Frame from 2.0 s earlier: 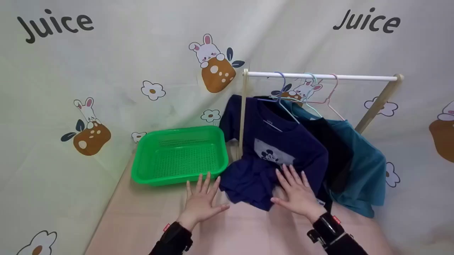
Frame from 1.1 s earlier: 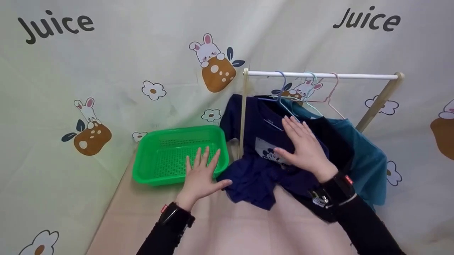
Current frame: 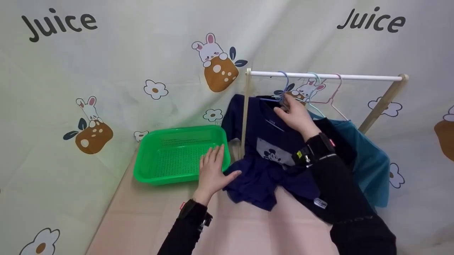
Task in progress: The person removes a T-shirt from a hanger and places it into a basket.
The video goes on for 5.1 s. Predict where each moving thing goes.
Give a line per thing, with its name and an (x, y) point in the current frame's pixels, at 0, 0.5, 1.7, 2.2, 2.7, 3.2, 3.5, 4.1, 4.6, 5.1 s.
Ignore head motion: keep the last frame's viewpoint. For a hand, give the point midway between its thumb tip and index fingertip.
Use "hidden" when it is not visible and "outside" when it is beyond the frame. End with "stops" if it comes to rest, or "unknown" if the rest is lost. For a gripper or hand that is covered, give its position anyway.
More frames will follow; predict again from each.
navy blue T-shirt: (272, 150) (274, 147) (284, 163) (283, 173) (281, 176) (279, 178) (275, 175) (268, 171) (263, 168) (263, 175)
blue wire hanger: (282, 103) (288, 98) (309, 137) (295, 150) (288, 155) (288, 152) (290, 149) (298, 143) (297, 141) (287, 140)
left hand: (229, 160) (236, 157) (240, 159) (246, 160) (250, 161) (243, 159) (237, 154) (217, 140) (205, 137) (213, 142)
right hand: (278, 103) (284, 96) (306, 135) (294, 150) (286, 154) (286, 152) (288, 149) (299, 142) (302, 140) (295, 139)

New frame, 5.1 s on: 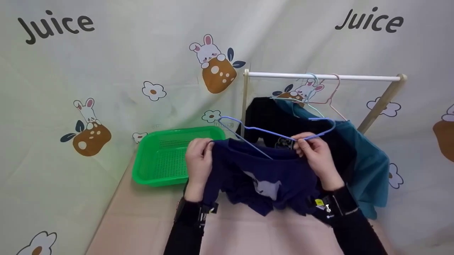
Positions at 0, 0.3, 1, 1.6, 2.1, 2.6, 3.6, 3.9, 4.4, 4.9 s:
navy blue T-shirt: (261, 177) (261, 184) (257, 188) stops
blue wire hanger: (285, 142) (279, 139) (279, 132) (290, 130) (299, 127) (308, 122) (283, 102) (278, 103) (277, 108) (275, 108)
left hand: (211, 144) (222, 155) (234, 179) (227, 183) (223, 189) (219, 189) (232, 195) (233, 195) (236, 194) (239, 192)
right hand: (294, 140) (288, 138) (290, 134) (301, 127) (308, 123) (317, 117) (285, 96) (278, 98) (276, 104) (278, 110)

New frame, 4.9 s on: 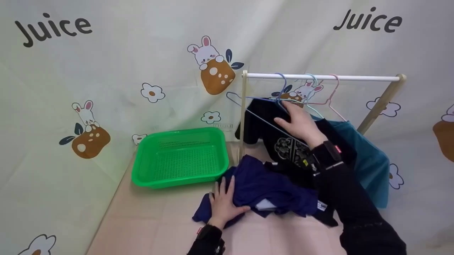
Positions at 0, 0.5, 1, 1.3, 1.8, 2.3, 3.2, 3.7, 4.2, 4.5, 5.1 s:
navy blue T-shirt: (259, 190) (259, 190) (258, 190) (258, 190) (257, 191) (250, 186) (182, 130) (174, 151) (179, 160) (180, 160) (173, 161)
left hand: (238, 194) (244, 196) (241, 203) (236, 202) (231, 195) (229, 164) (153, 111) (153, 135) (158, 151) (165, 156) (175, 159)
right hand: (277, 111) (279, 124) unknown

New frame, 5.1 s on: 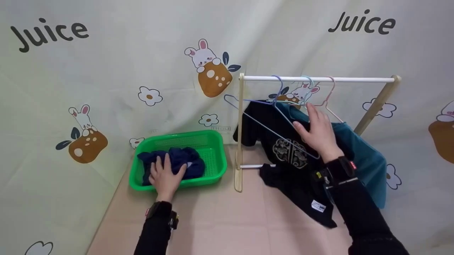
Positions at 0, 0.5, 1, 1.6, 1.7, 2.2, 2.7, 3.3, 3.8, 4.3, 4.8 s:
black T-shirt: (294, 161) (294, 161) (295, 161) (299, 161) (299, 162) (295, 172) (295, 179) (294, 182) (287, 183) (280, 182) (280, 186)
mint green wire hanger: (302, 106) (302, 106) (302, 106) (318, 110) (320, 114) (320, 138) (321, 156) (309, 173) (292, 179) (287, 178) (289, 169)
left hand: (173, 162) (188, 164) (207, 171) (223, 177) (224, 178) (226, 181) (227, 183) (236, 180) (242, 179) (236, 184) (231, 173)
right hand: (299, 115) (299, 108) (298, 105) (318, 111) (320, 116) (321, 139) (321, 158) (307, 174) (289, 180) (285, 179) (288, 170)

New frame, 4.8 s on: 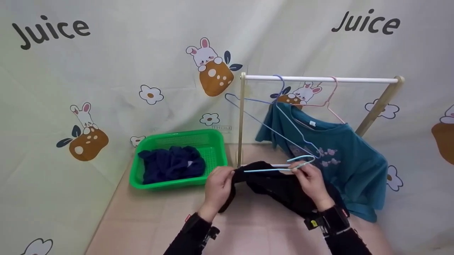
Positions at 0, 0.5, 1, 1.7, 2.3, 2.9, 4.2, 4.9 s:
black T-shirt: (280, 187) (273, 183) (273, 186) (265, 196) (266, 202) stops
mint green wire hanger: (290, 170) (296, 163) (287, 157) (286, 152) (302, 142) (340, 129) (316, 104) (308, 110)
left hand: (232, 173) (219, 160) (222, 166) (233, 197) (226, 188) (222, 190) (234, 199) (248, 201)
right hand: (289, 170) (297, 163) (295, 160) (294, 154) (312, 144) (350, 130) (318, 100) (307, 108)

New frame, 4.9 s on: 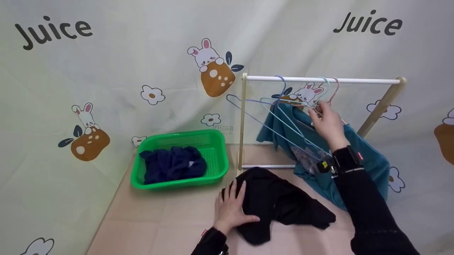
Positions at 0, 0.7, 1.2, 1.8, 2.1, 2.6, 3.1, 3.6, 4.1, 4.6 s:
black T-shirt: (271, 203) (271, 203) (273, 204) (271, 196) (249, 181) (207, 138) (194, 145) (200, 154) stops
left hand: (249, 202) (245, 206) (238, 208) (227, 176) (216, 157) (176, 120) (179, 122) (187, 143) (194, 154) (201, 162)
right hand: (309, 109) (306, 122) (305, 134) (316, 142) (318, 143) (323, 143) (328, 143) (331, 137) (332, 129) (332, 118)

